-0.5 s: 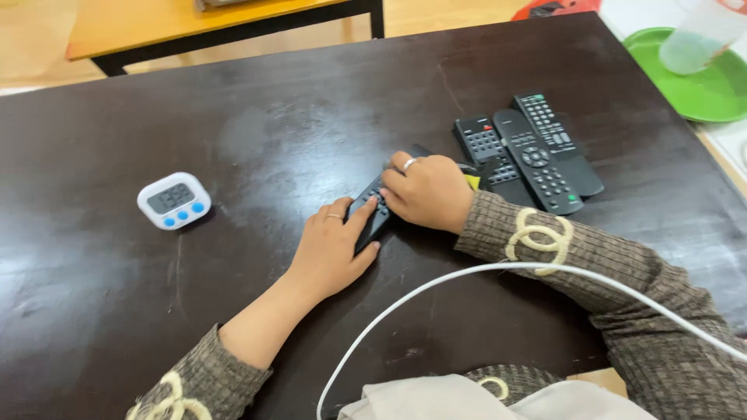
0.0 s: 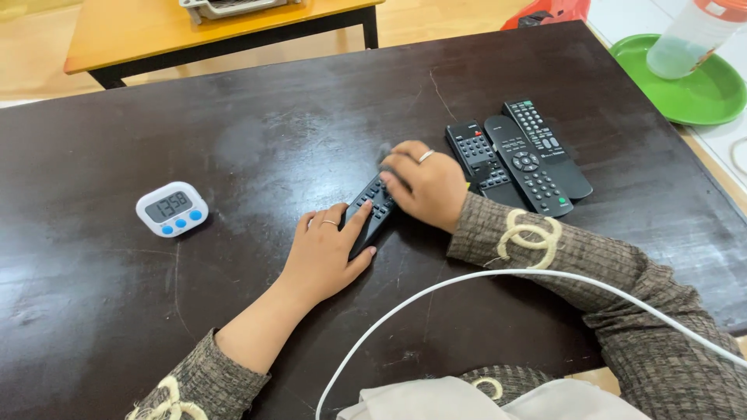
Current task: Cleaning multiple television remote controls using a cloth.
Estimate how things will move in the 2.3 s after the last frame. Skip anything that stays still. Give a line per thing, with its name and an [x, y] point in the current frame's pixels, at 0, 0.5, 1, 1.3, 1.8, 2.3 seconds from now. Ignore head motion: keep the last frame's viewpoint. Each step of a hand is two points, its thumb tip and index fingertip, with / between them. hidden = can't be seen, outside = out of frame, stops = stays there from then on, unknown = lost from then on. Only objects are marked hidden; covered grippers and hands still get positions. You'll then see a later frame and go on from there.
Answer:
dark grey cloth with yellow tag: [403, 175] [404, 186] [401, 191] [409, 183] [400, 179] [391, 187]
right hand: [383, 180]/[385, 167] [386, 203]/[379, 192] [385, 190]/[379, 181] [383, 197]/[377, 185] [385, 186]/[376, 174] [386, 198]/[374, 194]

